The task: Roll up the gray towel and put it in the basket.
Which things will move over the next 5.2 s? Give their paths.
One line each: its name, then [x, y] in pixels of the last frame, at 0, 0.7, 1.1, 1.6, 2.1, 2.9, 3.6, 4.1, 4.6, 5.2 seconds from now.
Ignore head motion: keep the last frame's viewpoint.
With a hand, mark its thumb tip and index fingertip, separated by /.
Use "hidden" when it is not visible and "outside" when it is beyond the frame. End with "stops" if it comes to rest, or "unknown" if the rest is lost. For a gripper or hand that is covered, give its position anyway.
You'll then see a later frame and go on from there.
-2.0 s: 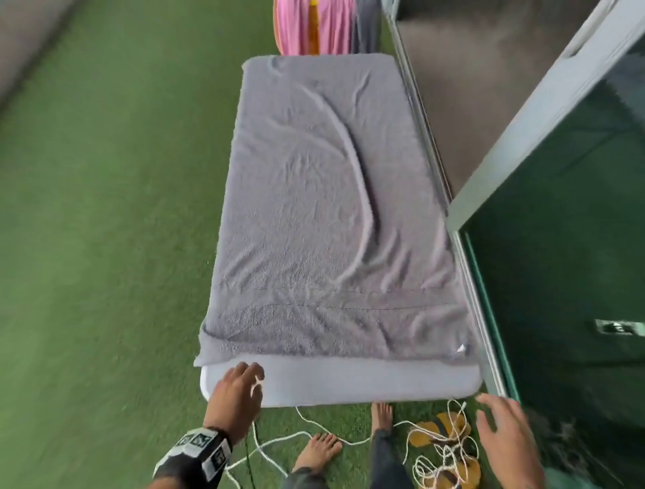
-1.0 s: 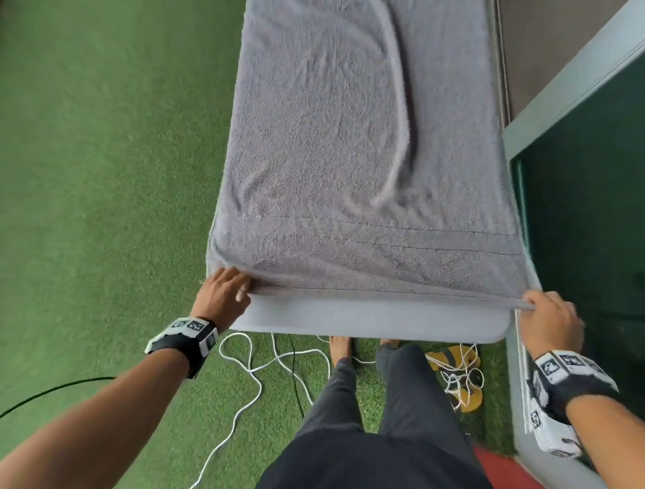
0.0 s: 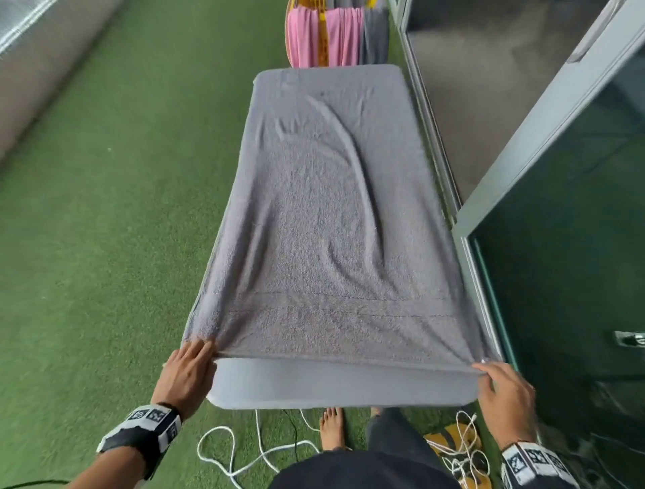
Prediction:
gray towel: [338, 207] [339, 223] [340, 226] [340, 215] [340, 212] [341, 212] [340, 215] [341, 215] [341, 213] [340, 205]
left hand: [212, 364]/[212, 357] [216, 385]/[222, 388] [220, 386]/[220, 368] [226, 377]/[228, 379] [230, 381]/[240, 357] [229, 355]/[236, 341] [233, 348]/[231, 353] [228, 364]/[238, 345] [236, 337]/[232, 327] [243, 320]/[240, 328]
right hand: [484, 381]/[474, 371] [474, 389]/[464, 393] [468, 388]/[464, 375] [470, 377]/[459, 375] [459, 381]/[451, 363] [459, 360]/[454, 355] [466, 354]/[461, 352] [455, 359]/[449, 343] [458, 337]/[454, 339] [450, 323]/[444, 326]

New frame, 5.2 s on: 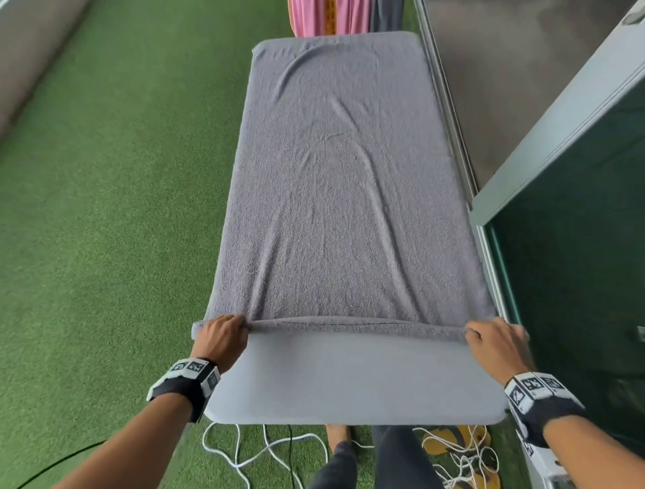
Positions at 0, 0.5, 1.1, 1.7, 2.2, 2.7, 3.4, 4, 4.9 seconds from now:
gray towel: [351, 197] [350, 187] [350, 177] [354, 222] [353, 226] [351, 206] [349, 182] [352, 206] [353, 259]
left hand: [242, 328]/[240, 336] [239, 318]/[245, 315] [241, 290]/[251, 280] [237, 370]/[243, 370] [228, 376]/[241, 358] [236, 326]/[240, 315] [254, 293]/[256, 273] [249, 329]/[253, 321] [254, 416]/[254, 370]
right hand: [474, 334]/[467, 336] [462, 327]/[451, 308] [454, 295]/[448, 276] [475, 384]/[465, 369] [477, 387]/[468, 368] [471, 324]/[469, 313] [443, 290]/[445, 268] [462, 335]/[453, 314] [470, 385]/[462, 352]

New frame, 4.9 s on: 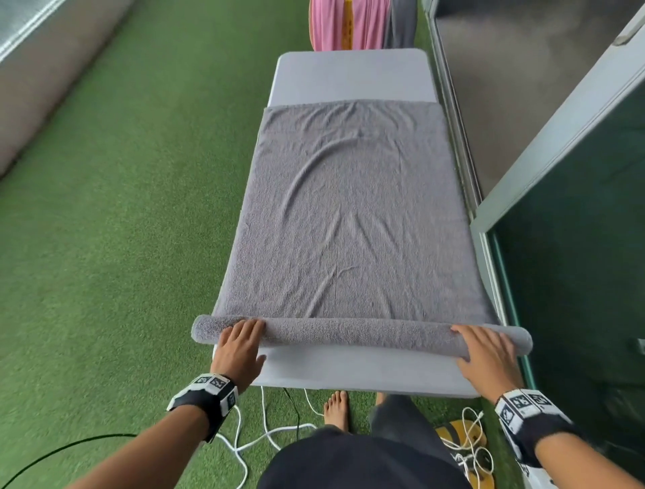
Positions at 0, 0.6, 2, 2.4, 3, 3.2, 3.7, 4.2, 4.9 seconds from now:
gray towel: [358, 242] [359, 222] [354, 257] [353, 282] [355, 271] [355, 254] [354, 267] [357, 288] [359, 271]
left hand: [261, 377]/[263, 336] [263, 317]/[266, 299] [258, 353]/[265, 324] [264, 358]/[259, 362] [271, 338]/[270, 326] [268, 301]/[266, 286] [264, 340]/[270, 326] [268, 323]/[270, 310] [283, 315]/[275, 288]
right hand: [460, 360]/[454, 330] [450, 309]/[443, 292] [444, 352]/[435, 323] [446, 368]/[449, 367] [445, 340]/[437, 335] [434, 301]/[435, 282] [439, 362]/[434, 327] [447, 325]/[437, 312] [430, 317]/[438, 290]

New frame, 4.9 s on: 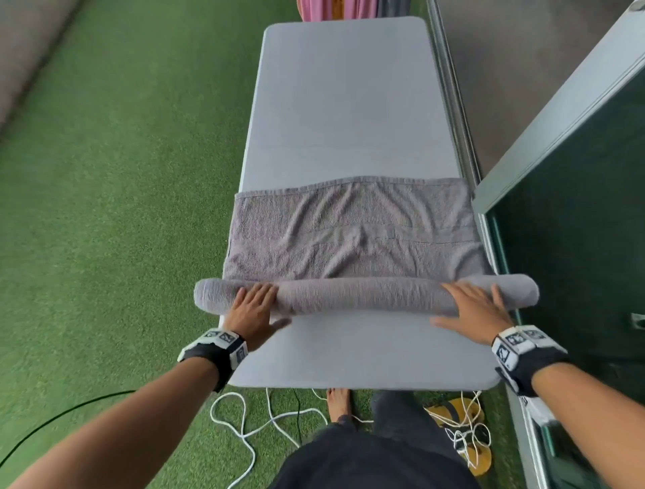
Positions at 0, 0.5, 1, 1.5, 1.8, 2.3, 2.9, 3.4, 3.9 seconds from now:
gray towel: [361, 267] [359, 262] [360, 264] [363, 278] [365, 312] [367, 291] [366, 257] [367, 316] [372, 326]
left hand: [284, 317]/[275, 288] [274, 293]/[266, 282] [278, 289]/[262, 271] [277, 301]/[266, 271] [270, 317]/[262, 314] [276, 297]/[269, 282] [277, 288]/[272, 262] [362, 339]/[341, 333] [383, 385]/[379, 360]
right hand: [435, 313]/[443, 284] [430, 307]/[440, 274] [442, 298]/[449, 269] [448, 303]/[455, 281] [465, 327]/[456, 316] [449, 293]/[445, 277] [442, 284]/[446, 263] [375, 329]/[400, 313] [346, 341]/[400, 313]

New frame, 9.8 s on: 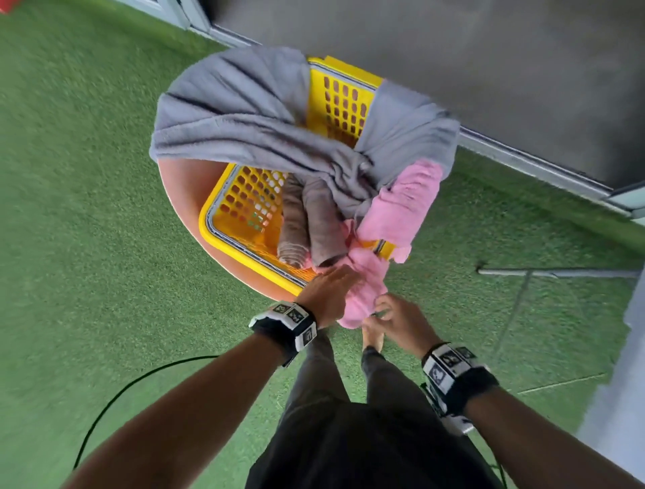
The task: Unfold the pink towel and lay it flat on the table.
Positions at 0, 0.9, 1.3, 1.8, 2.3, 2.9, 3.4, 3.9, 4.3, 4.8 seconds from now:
pink towel: [381, 247] [386, 248] [405, 233] [410, 241] [412, 250] [436, 218] [522, 285] [549, 293] [560, 301] [567, 315]
left hand: [331, 296]/[357, 280] [352, 263]/[355, 262] [417, 235]/[400, 245] [416, 272]/[410, 241] [418, 225]/[417, 252] outside unknown
right hand: [365, 321]/[373, 308] [397, 284]/[400, 277] [398, 277]/[401, 274] [465, 208]/[449, 207] [463, 232]/[444, 227] unknown

